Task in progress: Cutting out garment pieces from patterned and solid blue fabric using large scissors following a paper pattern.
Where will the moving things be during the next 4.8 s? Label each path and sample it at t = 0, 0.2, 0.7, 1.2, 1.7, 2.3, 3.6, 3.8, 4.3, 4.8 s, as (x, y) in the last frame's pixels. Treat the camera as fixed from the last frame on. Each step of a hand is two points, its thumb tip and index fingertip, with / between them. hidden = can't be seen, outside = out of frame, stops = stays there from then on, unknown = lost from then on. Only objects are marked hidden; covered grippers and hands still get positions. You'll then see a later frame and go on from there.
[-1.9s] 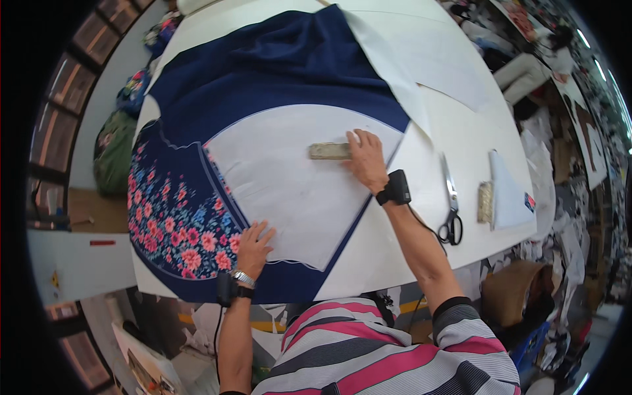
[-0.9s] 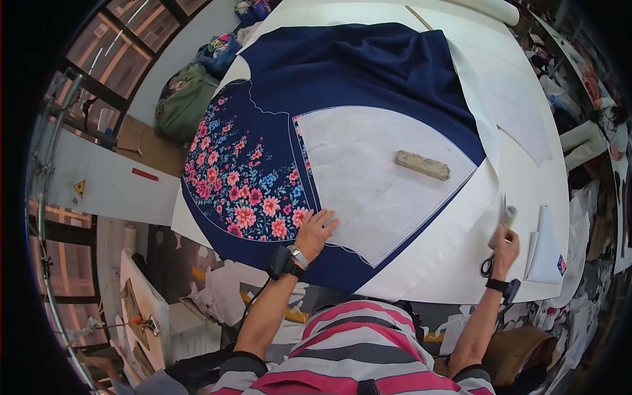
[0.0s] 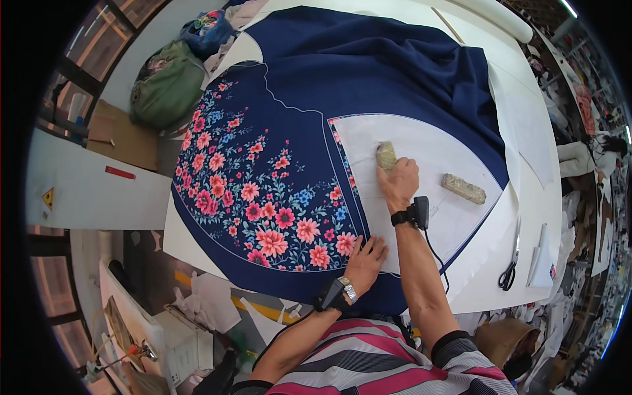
short stone pattern weight: (387, 161) (372, 158) (372, 165) stops
large black-handled scissors: (515, 259) (515, 259) (515, 259) (510, 257) (500, 287) (451, 323) (442, 317) (448, 312) (451, 312) (444, 317)
left hand: (374, 263)/(386, 247) (376, 264)/(385, 249) (371, 264)/(381, 251) (382, 286)/(386, 273) (397, 305)/(399, 295) (406, 276)/(409, 268) (408, 280)/(409, 269) (413, 279)/(414, 268) (413, 290)/(415, 283) (403, 299)/(409, 290)
right hand: (380, 169)/(397, 166) (367, 167)/(384, 162) (394, 196)/(416, 182) (498, 279)/(506, 276) (498, 305)/(489, 306) (462, 346)/(462, 340) (450, 338)/(455, 334) (458, 336)/(462, 333) (469, 329)/(465, 329) (459, 337)/(459, 337)

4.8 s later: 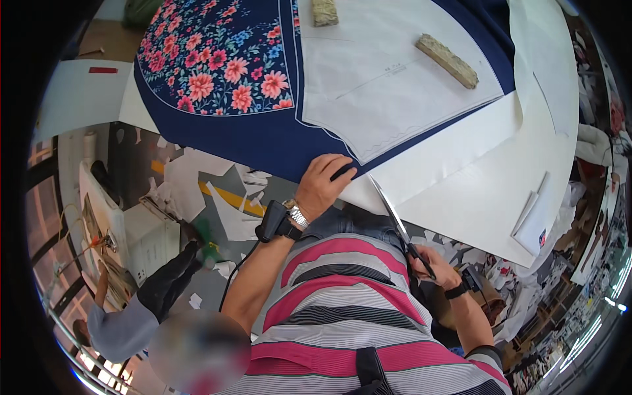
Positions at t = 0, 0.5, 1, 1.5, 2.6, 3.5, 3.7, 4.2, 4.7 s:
large black-handled scissors: (400, 227) (399, 225) (397, 224) (394, 219) (393, 214) (393, 207) (393, 206) (394, 203) (393, 200)
left hand: (346, 181)/(354, 169) (348, 183)/(357, 171) (349, 181)/(357, 169) (346, 160)/(357, 150) (343, 161)/(353, 149) (342, 157)/(348, 145) unknown
right hand: (413, 262)/(414, 264) (405, 258)/(409, 260) (401, 258)/(408, 262) (400, 255)/(407, 259) (399, 249)/(403, 253) (402, 242)/(409, 249) (402, 241)/(409, 247) (403, 238)/(411, 243) (403, 233)/(412, 240)

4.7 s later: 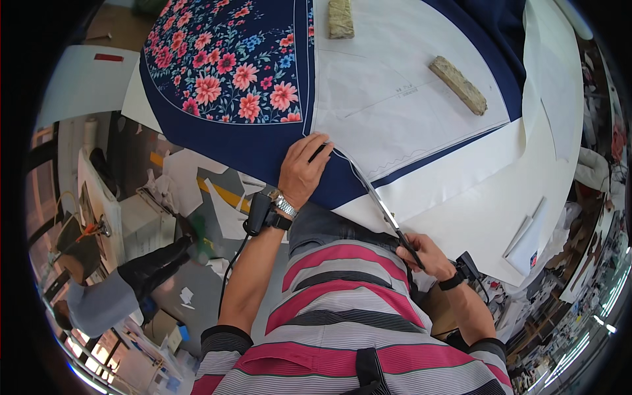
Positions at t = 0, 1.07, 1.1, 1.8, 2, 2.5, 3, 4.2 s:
large black-handled scissors: (389, 216) (393, 206) (393, 206) (394, 202) (395, 200) (394, 196) (393, 191) (393, 179)
left hand: (325, 157)/(332, 143) (326, 158)/(332, 144) (326, 158)/(332, 144) (327, 159)/(332, 144) (327, 159)/(332, 145) (325, 158)/(329, 144) (321, 158)/(325, 143) (316, 159)/(318, 145)
right hand: (397, 249)/(404, 255) (404, 238)/(413, 244) (404, 238)/(413, 243) (406, 234)/(419, 239) (407, 231)/(420, 237) (408, 227)/(423, 231) (408, 220)/(426, 223) (408, 207)/(427, 206)

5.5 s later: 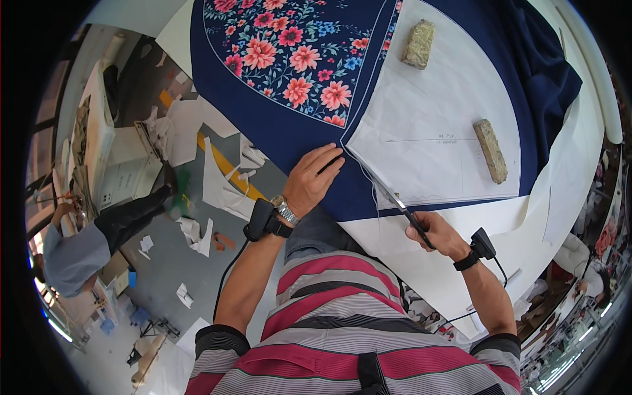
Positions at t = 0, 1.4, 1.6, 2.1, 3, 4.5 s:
large black-handled scissors: (397, 202) (391, 255) (382, 237) (326, 225) (313, 204) (324, 188)
navy fabric with floral print: (348, 61) (360, 27) (358, 20) (357, 13) (359, 3) outside
right hand: (405, 231)/(420, 235) (394, 290)/(401, 292) (380, 275)/(385, 281) (307, 257)/(306, 265) (288, 228)/(286, 238) (298, 214)/(295, 227)

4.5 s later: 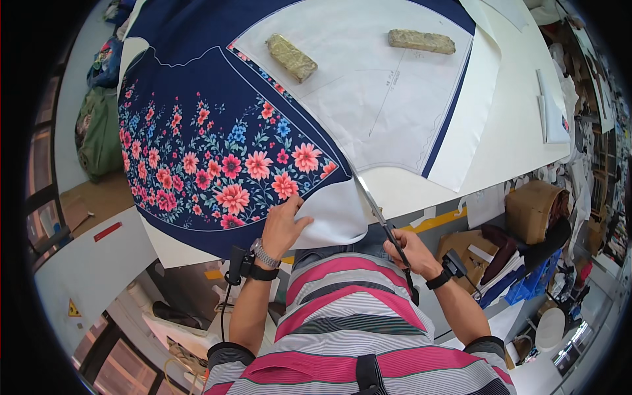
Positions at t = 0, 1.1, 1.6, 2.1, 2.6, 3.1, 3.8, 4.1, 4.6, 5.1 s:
large black-handled scissors: (375, 208) (372, 199) (369, 191) (365, 184) (362, 177) (359, 171) (355, 165) (349, 158) (345, 153) (339, 146)
navy fabric with floral print: (222, 89) (218, 86) (219, 83) (218, 83) (216, 84) (216, 79) (215, 72) stops
left hand: (312, 219)/(299, 207) (311, 222)/(300, 207) (312, 220)/(301, 207) (313, 220)/(302, 209) (313, 221)/(304, 207) (309, 209)/(299, 194) (277, 122)/(260, 103) (277, 122)/(260, 104) unknown
right hand: (383, 243)/(391, 250) (382, 232)/(388, 240) (380, 223)/(385, 233) (376, 216)/(381, 226) (372, 208)/(380, 218) (369, 201)/(378, 212) (367, 197)/(377, 208) (360, 190)/(371, 201) (354, 183)/(363, 192) (348, 172)/(356, 182)

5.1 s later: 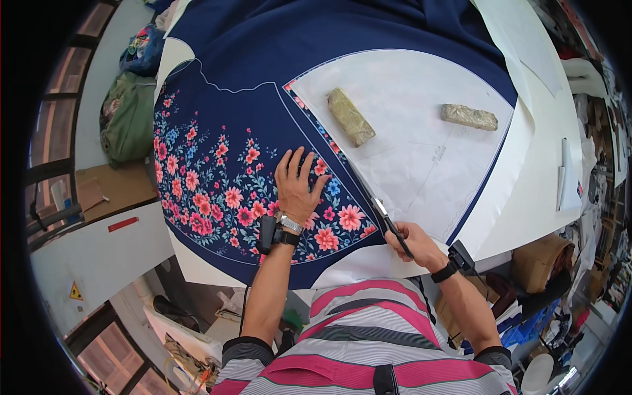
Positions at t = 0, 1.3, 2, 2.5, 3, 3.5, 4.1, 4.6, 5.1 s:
large black-handled scissors: (380, 208) (371, 193) (382, 207) (417, 225) (374, 233) (370, 214) hidden hidden hidden
navy fabric with floral print: (274, 118) (274, 118) (274, 118) (282, 112) (271, 125) (245, 136) stops
right hand: (385, 235)/(389, 242) (373, 213)/(379, 224) (387, 227)/(395, 236) (427, 240)/(431, 250) (398, 256)/(407, 241) (404, 233)/(402, 218) (351, 331)/(340, 323) (335, 332)/(327, 325) (323, 333)/(319, 330)

